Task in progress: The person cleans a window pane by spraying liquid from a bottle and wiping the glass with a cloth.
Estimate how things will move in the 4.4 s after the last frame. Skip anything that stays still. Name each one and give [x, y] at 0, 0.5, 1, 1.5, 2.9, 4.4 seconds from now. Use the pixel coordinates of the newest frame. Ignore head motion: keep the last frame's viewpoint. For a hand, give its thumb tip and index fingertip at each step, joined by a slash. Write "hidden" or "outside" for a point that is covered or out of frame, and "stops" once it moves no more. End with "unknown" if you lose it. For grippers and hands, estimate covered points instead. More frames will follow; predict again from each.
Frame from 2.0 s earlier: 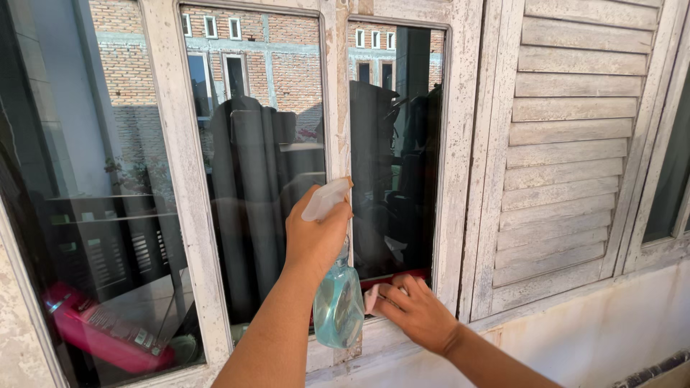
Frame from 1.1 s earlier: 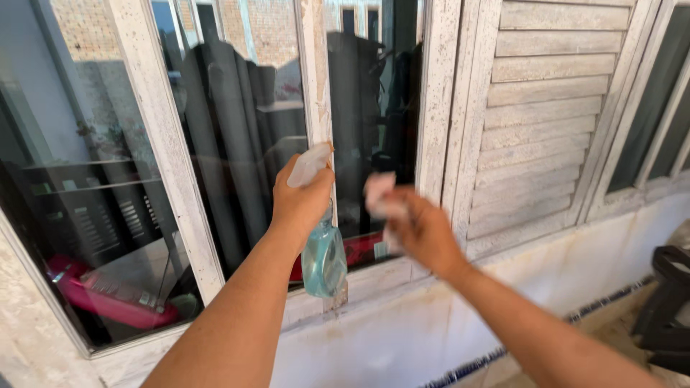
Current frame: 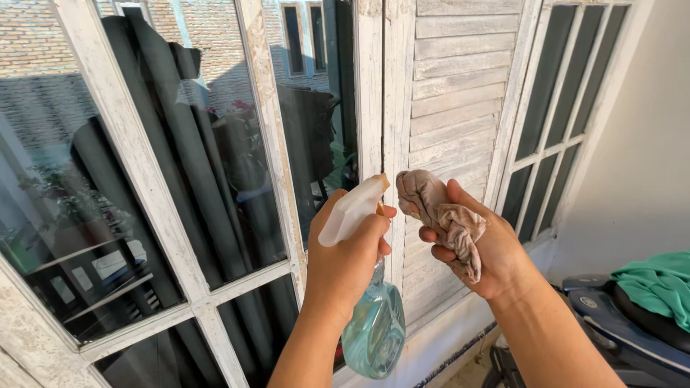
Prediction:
clear spray bottle of blue cleaner: [373, 302] [434, 235] [480, 164] [492, 156] [568, 104] [622, 45]
crumpled pale pink cloth: [443, 219] [478, 168] [536, 120] [552, 105] [616, 80] [652, 19]
left hand: [380, 219]/[384, 199] [453, 158]/[447, 154] [490, 105]/[490, 102] [524, 90]/[516, 97] [587, 81]/[591, 70] [638, 9]/[643, 1]
right hand: [458, 186]/[428, 195] [490, 141]/[465, 151] [549, 91]/[524, 107] [556, 82]/[544, 87] [622, 64]/[621, 61] [669, 3]/[654, 10]

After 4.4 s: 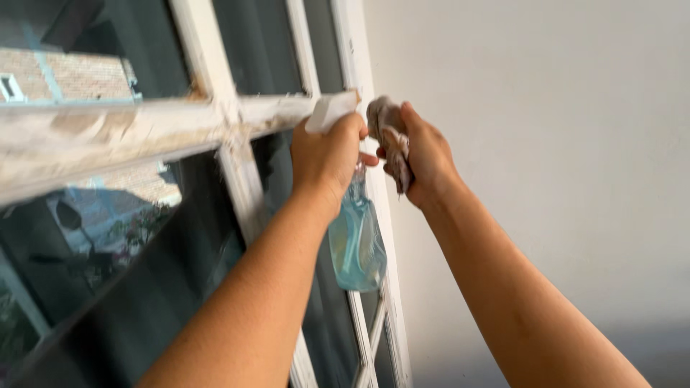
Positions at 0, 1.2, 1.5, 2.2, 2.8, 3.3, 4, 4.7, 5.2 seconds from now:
clear spray bottle of blue cleaner: [355, 216] [382, 126] [389, 116] [442, 53] [483, 18] [507, 6] [503, 10] outside [477, 28]
crumpled pale pink cloth: [390, 138] [382, 61] [384, 55] [424, 7] [433, 19] [451, 23] outside outside outside
left hand: [357, 123]/[361, 101] [394, 54]/[384, 63] [404, 42]/[392, 49] outside outside outside outside outside outside
right hand: [409, 106]/[386, 117] [394, 36]/[376, 39] [398, 29]/[379, 34] outside outside outside/[448, 5] outside outside outside

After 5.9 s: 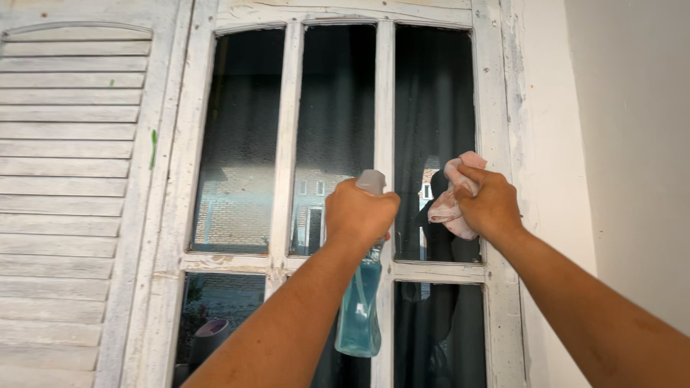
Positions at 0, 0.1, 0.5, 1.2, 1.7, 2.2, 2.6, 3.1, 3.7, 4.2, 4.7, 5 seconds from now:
clear spray bottle of blue cleaner: [364, 278] [375, 285] [365, 299] [349, 293] [367, 280] [370, 284] [371, 291] [377, 290] [374, 291] [379, 290] [381, 291] [377, 285]
crumpled pale pink cloth: [454, 194] [453, 195] [462, 195] [398, 192] [392, 203] [395, 210] [430, 229] [407, 221] [469, 235] [461, 234] [411, 230] [403, 176]
left hand: [391, 199]/[379, 194] [405, 210]/[395, 209] [397, 221]/[391, 227] [371, 220]/[371, 228] [375, 207]/[380, 215] [378, 211]/[383, 221] [384, 213]/[381, 223] [389, 217]/[388, 226] [394, 225]/[392, 230] [397, 222]/[392, 227] [395, 222]/[400, 230] [383, 205]/[383, 216]
right hand: [459, 191]/[459, 168] [457, 190]/[458, 169] [466, 191]/[465, 171] [397, 204]/[388, 192] [390, 227]/[382, 211] [389, 228]/[385, 217] [433, 245]/[434, 234] [409, 245]/[402, 223] [458, 253]/[461, 234] [461, 249]/[460, 234] [409, 252]/[399, 239] [405, 190]/[398, 182]

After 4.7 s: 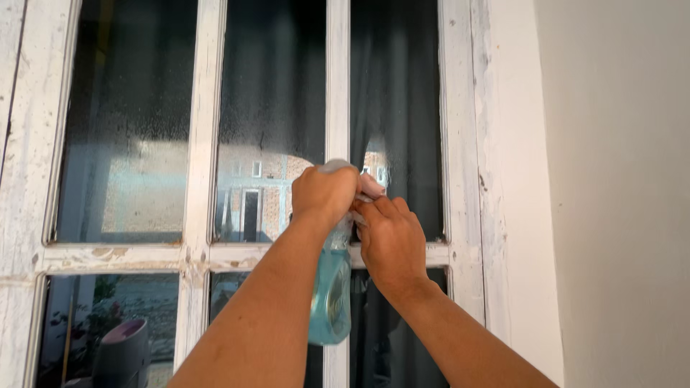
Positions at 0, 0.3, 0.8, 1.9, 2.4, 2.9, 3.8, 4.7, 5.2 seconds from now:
clear spray bottle of blue cleaner: [333, 265] [328, 258] [318, 259] [336, 229] [338, 237] [331, 236] [299, 176] [295, 181] [302, 187]
crumpled pale pink cloth: [369, 192] [360, 128] [353, 161] [398, 159] [400, 97] [402, 149] outside outside [329, 51]
left hand: [352, 182]/[356, 193] [338, 160]/[336, 175] [334, 172]/[325, 182] [347, 139]/[346, 156] [346, 139]/[344, 158] [354, 143]/[342, 158] [313, 82]/[315, 101] [306, 85]/[310, 96] [309, 88]/[307, 105]
right hand: [365, 218]/[354, 204] [362, 145]/[353, 135] [362, 189]/[345, 173] [419, 198]/[397, 156] [410, 135]/[406, 98] [432, 189]/[402, 147] [396, 7]/outside outside [364, 88]/[323, 62]

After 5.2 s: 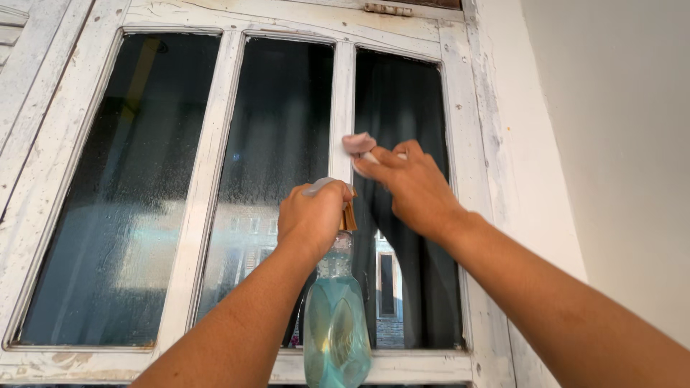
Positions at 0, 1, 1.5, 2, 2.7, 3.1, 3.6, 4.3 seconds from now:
clear spray bottle of blue cleaner: [335, 295] outside [357, 351] [329, 310] [318, 309] [326, 317] [337, 314] [351, 322]
crumpled pale pink cloth: [361, 151] [399, 305] [383, 198] [360, 63] [393, 58] [408, 77] [421, 190] [452, 334]
left hand: [344, 191]/[340, 204] [388, 263]/[373, 277] [380, 229]/[377, 248] [353, 201]/[358, 214] [345, 201]/[347, 214] [349, 205]/[360, 217] [365, 209]/[365, 221] [375, 225]/[370, 235]
right hand: [398, 184]/[356, 162] [420, 337]/[388, 313] [408, 228]/[378, 206] [375, 90]/[359, 76] [415, 77]/[396, 63] [437, 102]/[407, 82] [458, 225]/[424, 193] [489, 367]/[463, 345]

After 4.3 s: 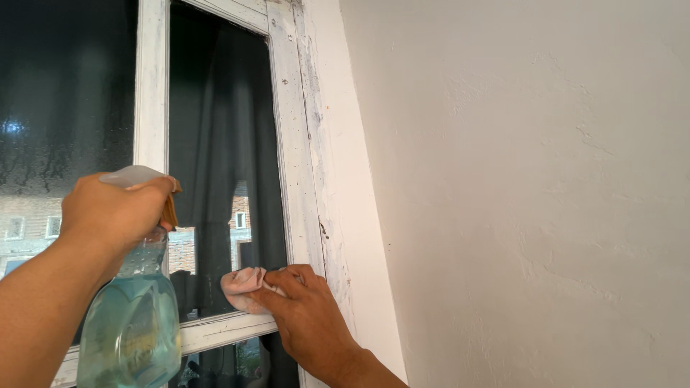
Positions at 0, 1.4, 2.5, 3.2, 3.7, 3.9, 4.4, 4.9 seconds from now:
clear spray bottle of blue cleaner: [134, 293] [112, 311] [99, 325] [102, 326] [105, 331] [110, 329] [107, 343] [92, 345]
crumpled pale pink cloth: [247, 289] [213, 229] [184, 207] [219, 163] [219, 138] [257, 134] [205, 146] [217, 188]
left hand: [167, 189]/[165, 201] [160, 188]/[151, 202] [148, 202]/[147, 216] [147, 200]/[156, 214] [152, 202]/[154, 216] stops
right hand: [276, 311]/[255, 297] [206, 252]/[209, 233] [205, 235]/[218, 206] [221, 192]/[226, 159] [229, 168]/[226, 140] [248, 160]/[251, 144] [215, 176]/[211, 161] [227, 212]/[212, 203]

